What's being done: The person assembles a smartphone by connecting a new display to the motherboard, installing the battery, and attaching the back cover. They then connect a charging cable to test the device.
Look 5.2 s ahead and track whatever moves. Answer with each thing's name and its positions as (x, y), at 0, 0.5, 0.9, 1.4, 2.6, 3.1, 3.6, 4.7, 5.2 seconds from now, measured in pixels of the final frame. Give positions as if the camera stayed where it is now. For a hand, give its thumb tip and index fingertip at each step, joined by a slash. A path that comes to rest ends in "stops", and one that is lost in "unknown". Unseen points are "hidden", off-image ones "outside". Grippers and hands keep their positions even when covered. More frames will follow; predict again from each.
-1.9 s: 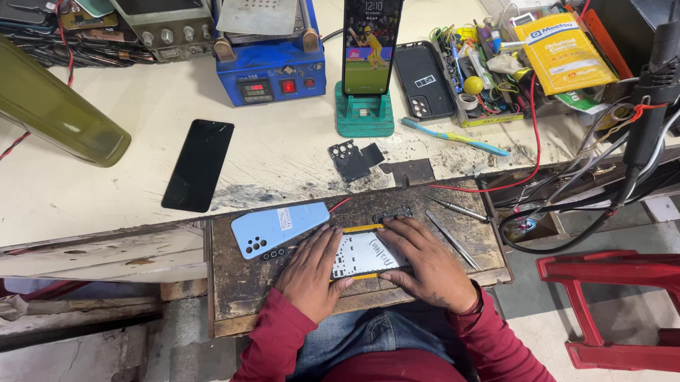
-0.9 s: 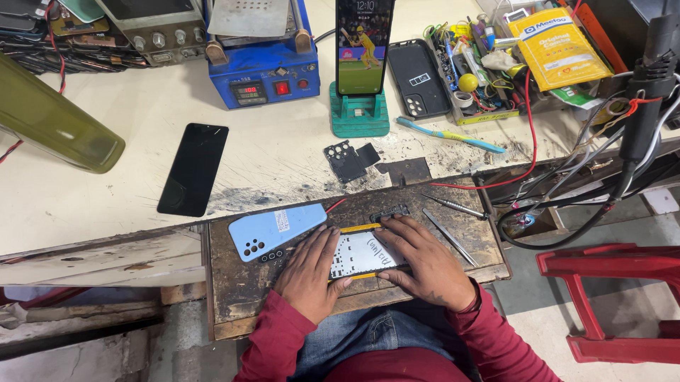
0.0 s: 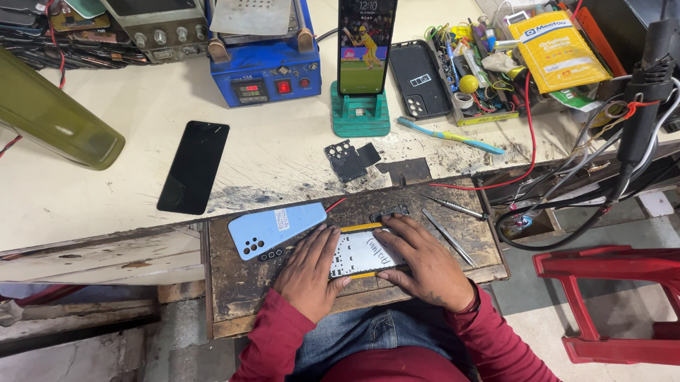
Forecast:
opened phone chassis with motherboard: (361, 253) (361, 253) (361, 253) (361, 253) (361, 253) (361, 253) (361, 253) (385, 239) (410, 231)
yellow Meetoo padded envelope: (559, 51) (559, 51) (555, 44) (503, 176) (514, 104) (462, 130) stops
new display with yellow backing and flex cable: hidden hidden hidden hidden (379, 252) (383, 271) (477, 230) (504, 221) (537, 225)
left hand: (350, 279)/(332, 229) (349, 277)/(333, 229) (349, 277)/(332, 229) (348, 270)/(333, 229) (341, 255)/(336, 235) (366, 267)/(359, 242) (342, 287)/(328, 228) (392, 267)/(363, 203) (438, 270)/(404, 184)
right hand: (380, 278)/(378, 233) (543, 118)/(539, 97) (571, 58)/(566, 56) (551, 192)/(542, 179) (572, 121)/(566, 91) (414, 298)/(399, 249) (454, 282)/(465, 224) (483, 265)/(474, 223) (521, 267)/(505, 222)

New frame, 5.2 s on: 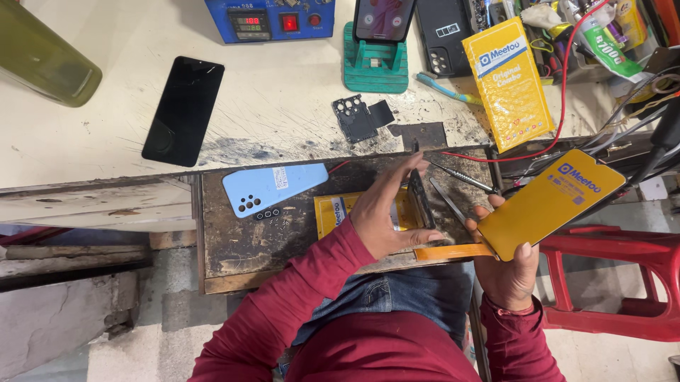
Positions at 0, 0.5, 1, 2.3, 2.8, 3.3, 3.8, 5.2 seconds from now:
opened phone chassis with motherboard: (419, 202) (406, 201) (369, 195) (335, 190) (337, 191) (329, 190) (329, 187) (341, 188)
new display with yellow backing and flex cable: (550, 205) (560, 207) (583, 200) (536, 203) (544, 202) (535, 206) (534, 206) (521, 186)
left hand: (442, 243)/(417, 150) (429, 230)/(402, 156) (374, 213)/(363, 149) (333, 213)/(330, 144) (333, 214)/(334, 144) (324, 214)/(323, 143) (326, 216)/(323, 143) (331, 207)/(332, 138)
right hand: (527, 246)/(515, 198) (545, 246)/(523, 200) (585, 233)/(550, 198) (486, 251)/(494, 202) (505, 247)/(505, 196) (482, 258)/(488, 203) (480, 260)/(487, 203) (489, 226)/(494, 183)

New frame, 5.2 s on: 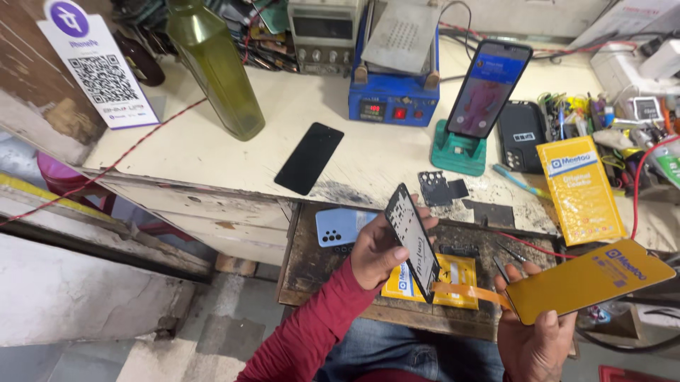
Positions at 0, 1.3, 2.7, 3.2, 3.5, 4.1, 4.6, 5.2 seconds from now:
opened phone chassis with motherboard: (412, 241) (418, 248) (416, 235) (406, 230) (404, 227) (410, 229) (430, 244) (441, 252)
new display with yellow backing and flex cable: (588, 281) (557, 280) (601, 275) (619, 277) (621, 279) (606, 271) (545, 253) (496, 249)
left hand: (405, 250)/(414, 199) (413, 260)/(416, 207) (402, 254)/(407, 203) (392, 249)/(399, 195) (387, 247)/(395, 191) (399, 253)/(405, 194) (423, 277)/(427, 206) (435, 294)/(439, 214)
right hand: (551, 312)/(559, 274) (516, 309)/(542, 271) (551, 311)/(555, 263) (554, 310)/(574, 265) (553, 313)/(579, 269) (529, 312)/(555, 256) (482, 307)/(526, 242) (459, 314)/(495, 235)

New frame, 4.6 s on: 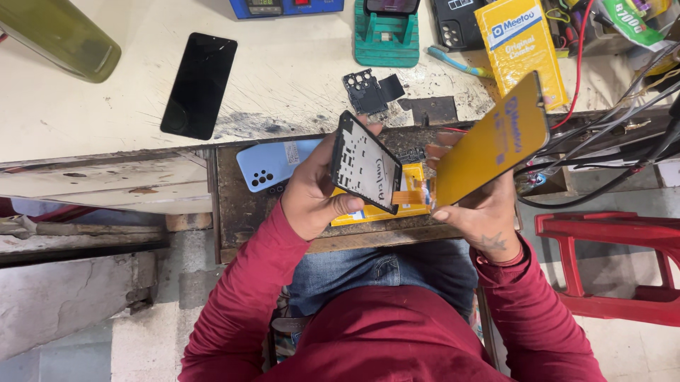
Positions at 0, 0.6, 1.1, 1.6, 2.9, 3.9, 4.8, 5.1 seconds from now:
opened phone chassis with motherboard: (368, 164) (380, 172) (386, 176) (383, 172) (378, 181) (372, 186) (393, 179) (409, 158)
new display with yellow backing and flex cable: (490, 143) (439, 151) (445, 146) (448, 148) (393, 180) (379, 178) (391, 181) hidden
left hand: (364, 206)/(358, 119) (379, 222)/(372, 127) (389, 220)/(385, 130) (381, 208)/(374, 126) (385, 208)/(372, 132) (362, 181)/(333, 119) (364, 171)/(340, 122) (368, 180)/(333, 130)
right hand: (432, 216)/(470, 135) (410, 229)/(437, 135) (409, 221)/(440, 135) (412, 218)/(441, 135) (398, 239)/(395, 170) (420, 222)/(399, 193) (423, 205)/(421, 183) (443, 186)/(431, 169)

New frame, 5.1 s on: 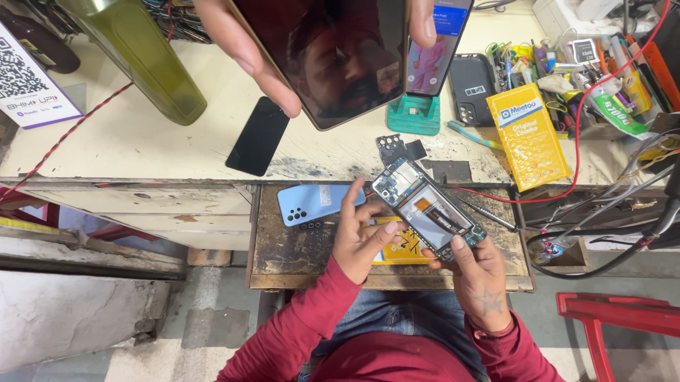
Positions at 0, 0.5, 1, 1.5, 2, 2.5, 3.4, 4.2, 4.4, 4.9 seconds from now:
opened phone chassis with motherboard: (428, 210) (399, 223) (391, 222) (391, 222) (391, 224) (391, 223) (390, 218) (397, 202) (397, 203) (391, 208)
left hand: (391, 225)/(363, 180) (418, 236)/(412, 199) (408, 229)/(409, 196) (403, 229)/(406, 197) (403, 227)/(409, 198) (408, 228)/(410, 197) (409, 226)/(411, 192) (413, 211)/(419, 180) (414, 210)/(420, 185) (406, 214)/(410, 185)
right hand: (458, 239)/(447, 222) (432, 253)/(418, 241) (427, 260)/(414, 249) (416, 279)/(408, 254) (415, 278)/(413, 257) (418, 277)/(411, 256) (420, 271)/(415, 247) (425, 261)/(421, 234) (426, 259)/(424, 238) (432, 260)/(420, 240)

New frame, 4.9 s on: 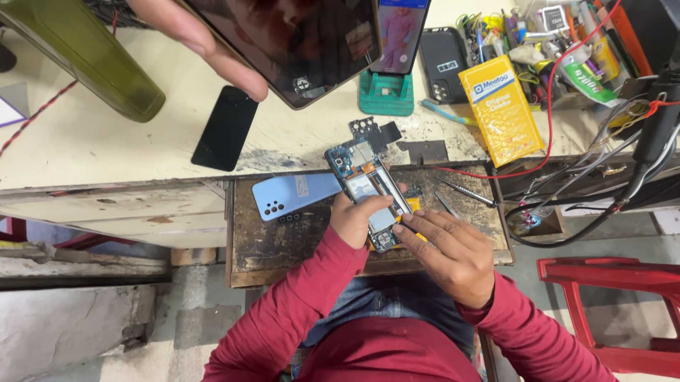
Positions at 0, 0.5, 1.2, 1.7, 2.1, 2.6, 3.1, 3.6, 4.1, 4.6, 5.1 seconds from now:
opened phone chassis with motherboard: (370, 194) (367, 196) (364, 203) (366, 201) (366, 198) (367, 199) (366, 199) (363, 200) (360, 201) (372, 218) (387, 237)
left hand: (385, 198)/(388, 169) (382, 200)/(383, 171) (376, 204)/(375, 179) (380, 205)/(381, 176) (382, 204)/(384, 174) (385, 204)/(386, 174) (386, 205)/(384, 175) (383, 205)/(381, 181) (380, 207)/(376, 183) (391, 234)/(395, 207) (405, 258)/(407, 237)
right hand: (413, 243)/(399, 225) (411, 248)/(396, 226) (403, 249)/(395, 230) (401, 246)/(394, 228) (400, 249)/(398, 230) (407, 244)/(400, 231) (407, 243)/(402, 231) (410, 247)/(398, 230) (410, 252)/(396, 236) (397, 265)/(407, 228) (398, 255)/(400, 213)

